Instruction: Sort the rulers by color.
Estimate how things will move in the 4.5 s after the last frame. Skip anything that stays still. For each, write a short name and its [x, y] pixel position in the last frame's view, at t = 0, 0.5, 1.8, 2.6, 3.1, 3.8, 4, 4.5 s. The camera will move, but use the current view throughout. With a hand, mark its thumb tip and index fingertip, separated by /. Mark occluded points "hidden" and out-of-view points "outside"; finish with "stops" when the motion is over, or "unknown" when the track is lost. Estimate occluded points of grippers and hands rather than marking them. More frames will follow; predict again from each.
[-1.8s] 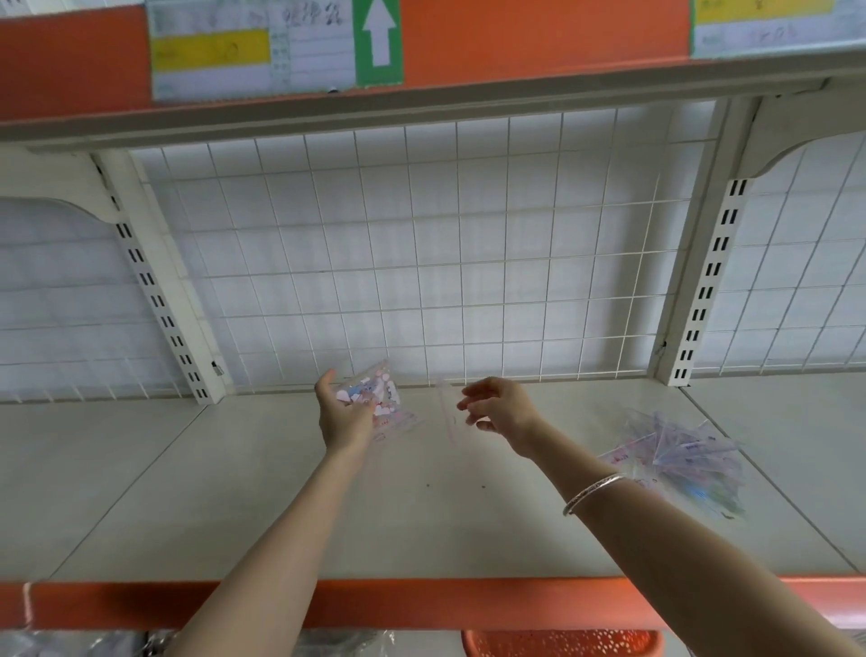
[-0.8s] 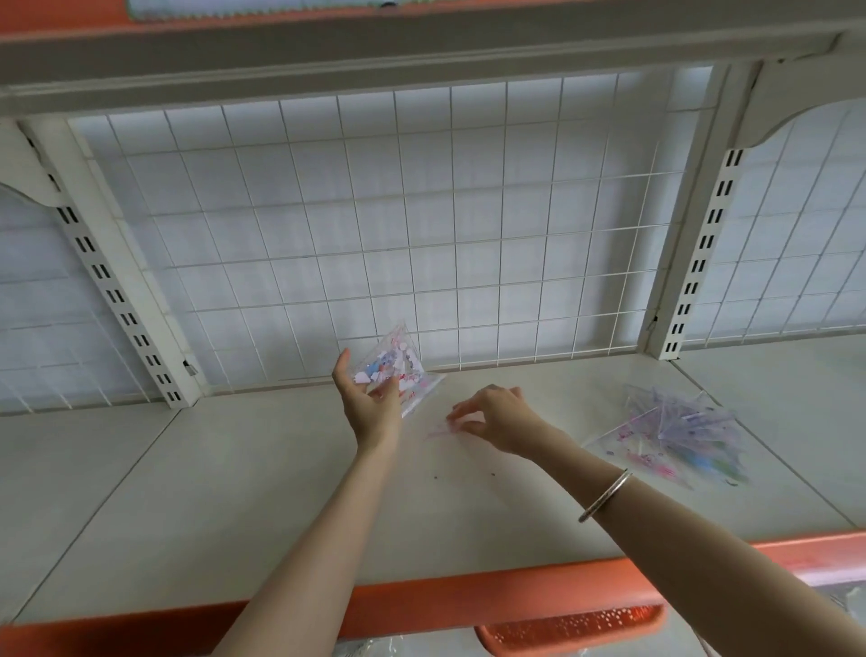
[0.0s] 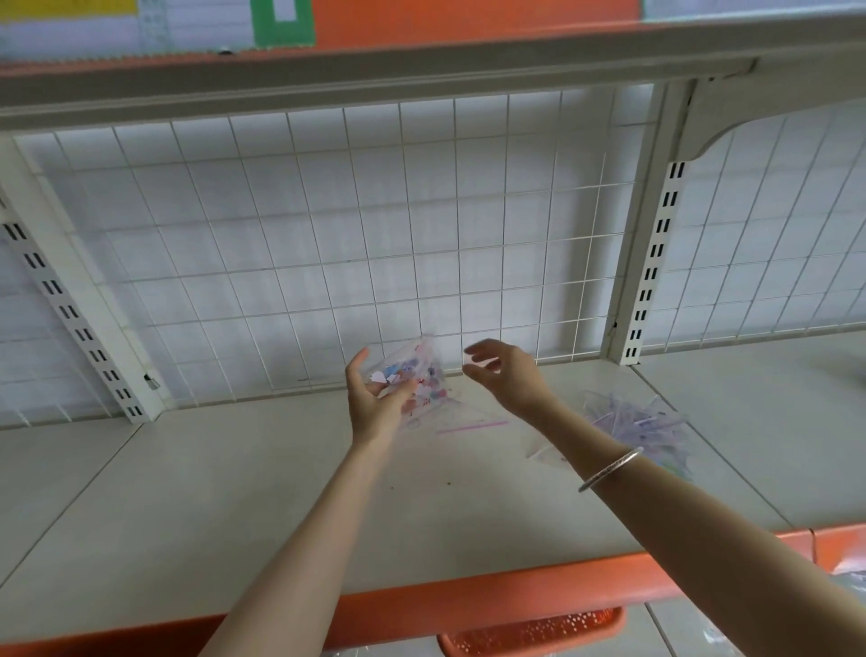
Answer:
small bunch of patterned triangle rulers: [410, 377] [433, 370] [432, 395] [420, 395] [435, 404] [424, 401] [406, 399] [397, 401]
pink patterned triangle ruler: hidden hidden hidden hidden [462, 397] [472, 383] [483, 380] [478, 454]
left hand: [416, 380]/[373, 350] [442, 374]/[403, 341] [431, 401]/[405, 372] [426, 407]/[408, 387] [435, 422]/[441, 413] [436, 416]/[429, 400] [413, 413]/[410, 392] [399, 409]/[389, 385]
right hand: [464, 365]/[466, 352] [476, 361]/[472, 363] [508, 389]/[510, 370] [478, 398]/[485, 395] [485, 405]/[483, 396] [493, 401]/[497, 384] [509, 399]/[510, 377] [501, 455]/[497, 436]

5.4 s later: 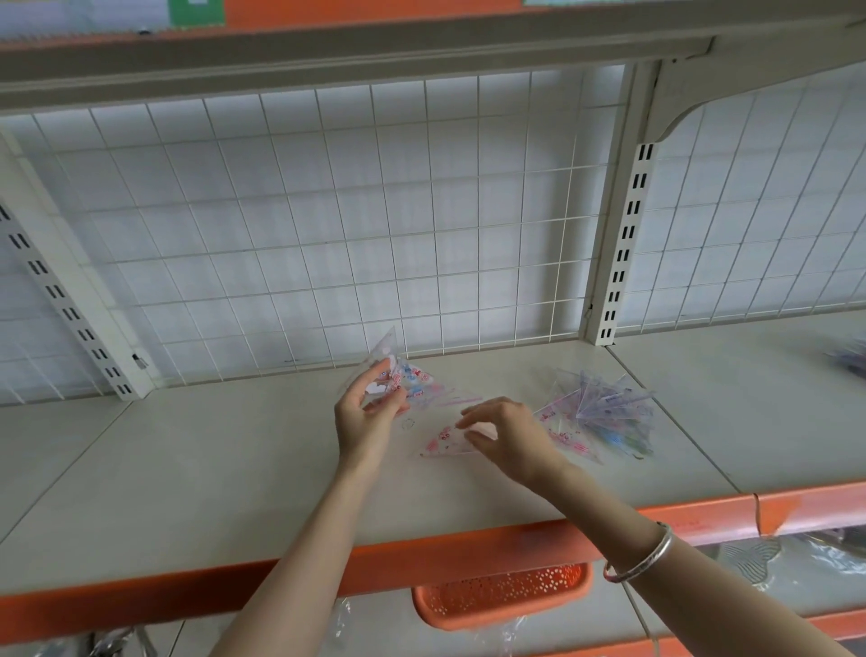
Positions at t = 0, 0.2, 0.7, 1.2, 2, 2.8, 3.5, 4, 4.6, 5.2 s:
small bunch of patterned triangle rulers: [396, 377] [406, 383] [367, 378] [383, 379] [382, 378] [428, 378] [495, 376] [499, 374] [462, 372] [472, 378]
pink patterned triangle ruler: hidden hidden [448, 420] [453, 442] stops
clear triangle ruler with purple edge: hidden hidden hidden hidden [442, 357] hidden hidden hidden [521, 348] [493, 331]
blue patterned triangle ruler: hidden hidden hidden hidden hidden hidden hidden hidden [473, 373] [484, 387]
left hand: [403, 390]/[388, 361] [411, 395]/[392, 362] [367, 382]/[355, 361] [392, 386]/[346, 352] [388, 389]/[364, 366] [430, 380]/[413, 359] [494, 378]/[476, 357] [504, 373]/[487, 353] [458, 369]/[436, 353] [475, 370]/[440, 352]
right hand: [466, 428]/[455, 423] [447, 398]/[449, 368] [473, 419]/[471, 409] [474, 421]/[468, 410] [480, 369]/[479, 362] [512, 383]/[500, 367] [565, 404]/[557, 391] [578, 407]/[566, 394] [547, 368]/[544, 362] [514, 350]/[516, 349]

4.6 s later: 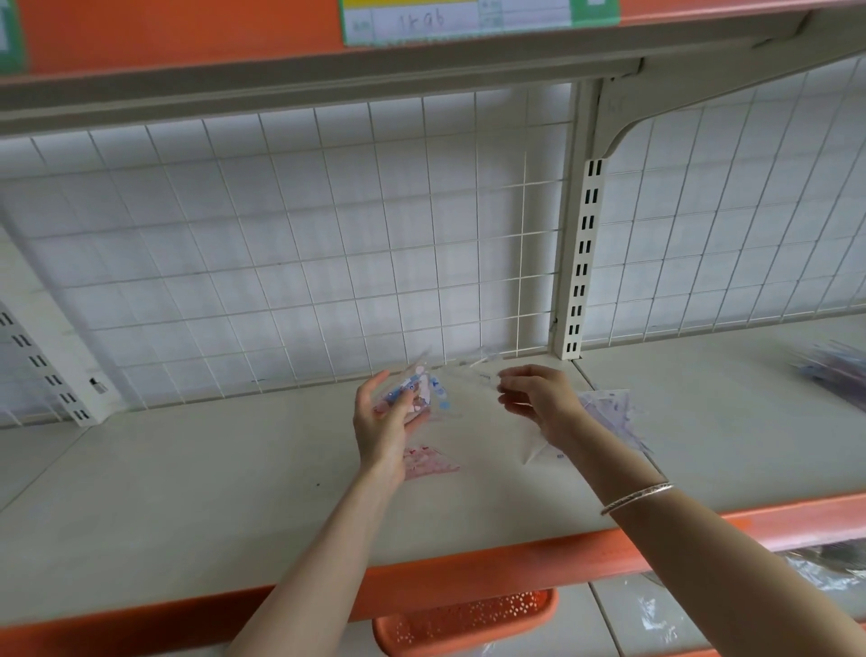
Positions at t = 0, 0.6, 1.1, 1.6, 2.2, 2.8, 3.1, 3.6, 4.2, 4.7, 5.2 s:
pink patterned triangle ruler: hidden hidden [443, 371] [437, 376] [424, 353] [418, 439] [419, 459] [414, 463] stops
clear triangle ruler with purple edge: [476, 366] [446, 350] [478, 344] [456, 346] [460, 350] [446, 427] [447, 449] [457, 407] [469, 380] [388, 388] [317, 405]
blue patterned triangle ruler: [428, 393] [437, 407] [424, 417] [436, 411] [428, 386] [367, 382] [369, 391] [380, 388] [388, 380] [337, 376] [302, 373]
left hand: [412, 389]/[391, 372] [427, 391]/[393, 372] [415, 396]/[415, 394] [405, 363]/[431, 398] [407, 365]/[414, 366] [345, 371]/[343, 365] [349, 383]/[345, 376] [360, 380]/[355, 373] [369, 385]/[357, 377] [315, 386]/[302, 377] [278, 382]/[267, 373]
right hand: [503, 386]/[500, 380] [469, 369]/[469, 368] [494, 358]/[504, 360] [474, 361]/[479, 364] [480, 364]/[477, 362] [466, 428]/[467, 418] [468, 449]/[466, 446] [477, 410]/[474, 406] [495, 388]/[493, 379] [411, 397]/[411, 385] [336, 414]/[337, 401]

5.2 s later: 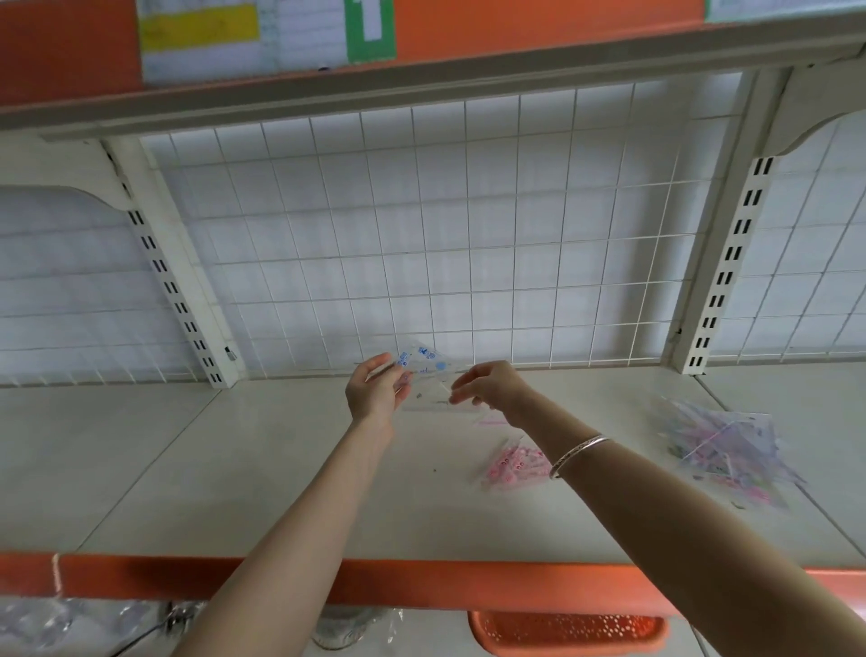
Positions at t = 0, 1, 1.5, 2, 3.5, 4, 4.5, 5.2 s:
large bunch of mixed triangle rulers: [724, 448] [724, 448] [724, 448] [724, 448] [747, 467] [626, 393] [440, 362] [357, 375]
clear triangle ruler with purple edge: [436, 393] [389, 425] stops
blue patterned triangle ruler: [422, 360] [395, 386] [461, 393] [622, 371] [730, 378] [708, 356] [521, 394] [390, 483]
left hand: [401, 367]/[390, 357] [381, 392]/[372, 380] [444, 397]/[446, 385] [566, 392]/[578, 390] [789, 468]/[702, 421] [653, 402]/[607, 375] [457, 361]/[403, 351] [363, 377]/[324, 372]
right hand: [453, 404]/[455, 391] [450, 396]/[433, 375] [485, 393]/[482, 386] [637, 369]/[634, 361] [736, 383]/[729, 371] [714, 360]/[709, 354] [534, 389]/[530, 378] [407, 470]/[413, 457]

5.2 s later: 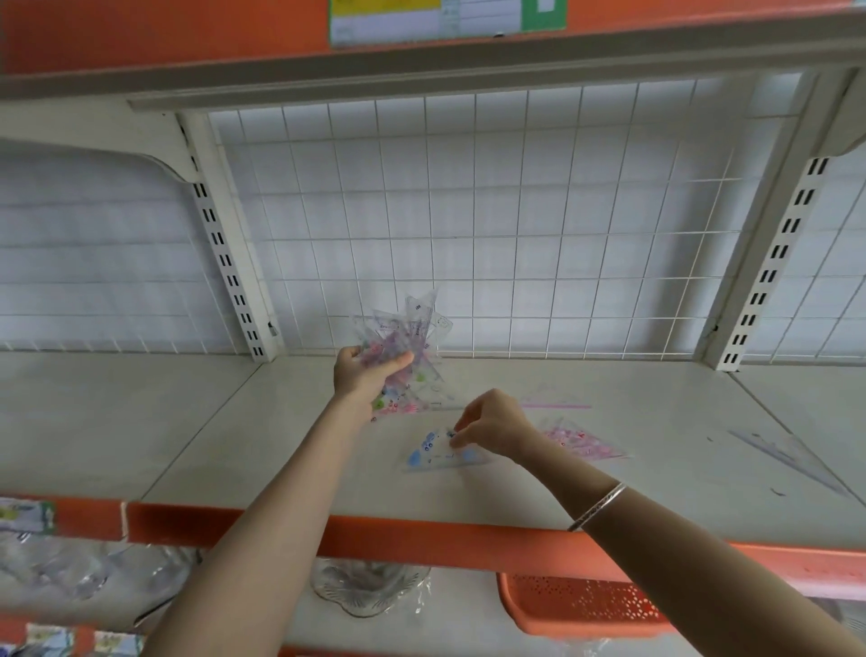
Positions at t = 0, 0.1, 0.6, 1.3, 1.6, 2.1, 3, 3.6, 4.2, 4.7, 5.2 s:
large bunch of mixed triangle rulers: [403, 352] [407, 352] [436, 360] [512, 366] [527, 370] [536, 368] [431, 349] [361, 357] [362, 361] [368, 370] [358, 370]
clear triangle ruler with purple edge: hidden hidden hidden [551, 331] [563, 325] [572, 316] [554, 374] [441, 384] [428, 383] [431, 398] [431, 398]
pink patterned triangle ruler: hidden hidden hidden hidden hidden hidden hidden hidden [388, 401] [389, 419] [388, 437]
left hand: [412, 353]/[370, 348] [417, 351]/[373, 347] [448, 364]/[410, 349] [520, 358]/[485, 356] [535, 361]/[521, 373] [565, 368]/[535, 367] [449, 340]/[405, 337] [391, 348]/[351, 350] [384, 359]/[354, 353] [391, 374]/[360, 364] [387, 369]/[350, 363]
right hand: [451, 444]/[455, 433] [447, 444]/[455, 433] [493, 351]/[500, 336] [549, 326]/[542, 338] [567, 327]/[559, 337] [580, 318]/[567, 336] [552, 371]/[552, 357] [459, 384]/[467, 374] [451, 372]/[443, 381] [451, 384]/[451, 372] [382, 374]/[412, 363]

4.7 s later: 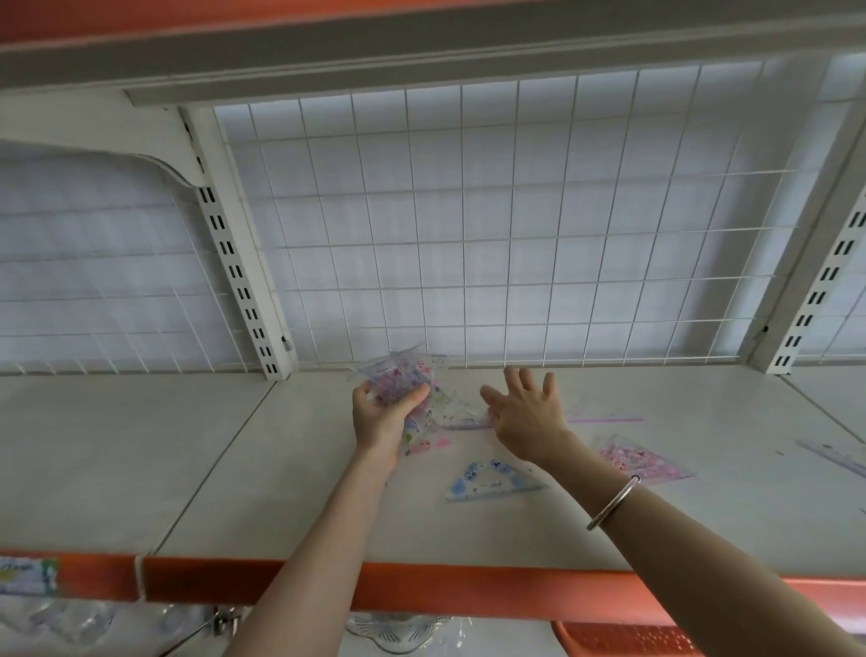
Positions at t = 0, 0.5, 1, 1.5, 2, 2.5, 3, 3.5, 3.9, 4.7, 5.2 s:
large bunch of mixed triangle rulers: [405, 390] [396, 391] [390, 397] [381, 398] [376, 397] [377, 399] [375, 397] [351, 398] [407, 387] [551, 386] [661, 395]
clear triangle ruler: hidden hidden [454, 346] [494, 393] [485, 374] [460, 414] [468, 415] [477, 416] [485, 417] stops
pink patterned triangle ruler: [426, 442] [428, 462] [422, 463] [423, 460] [420, 459] [421, 460] [421, 457] [447, 421] [498, 384] [630, 460] [667, 467]
left hand: [427, 392]/[389, 381] [424, 388]/[379, 381] [414, 390]/[372, 387] [408, 389]/[369, 395] [401, 389]/[362, 397] [401, 390]/[360, 395] [399, 387]/[355, 396] [370, 384]/[344, 396] [429, 378]/[399, 384] [604, 381]/[528, 380] [694, 409]/[641, 388]
right hand: [492, 400]/[488, 386] [420, 394]/[449, 380] [479, 362]/[478, 360] [496, 395]/[507, 360] [497, 366]/[476, 359] [465, 404]/[435, 413] [423, 433]/[435, 413] [474, 426]/[458, 417] [518, 408]/[517, 383] [668, 463]/[675, 462] [734, 391]/[723, 399]

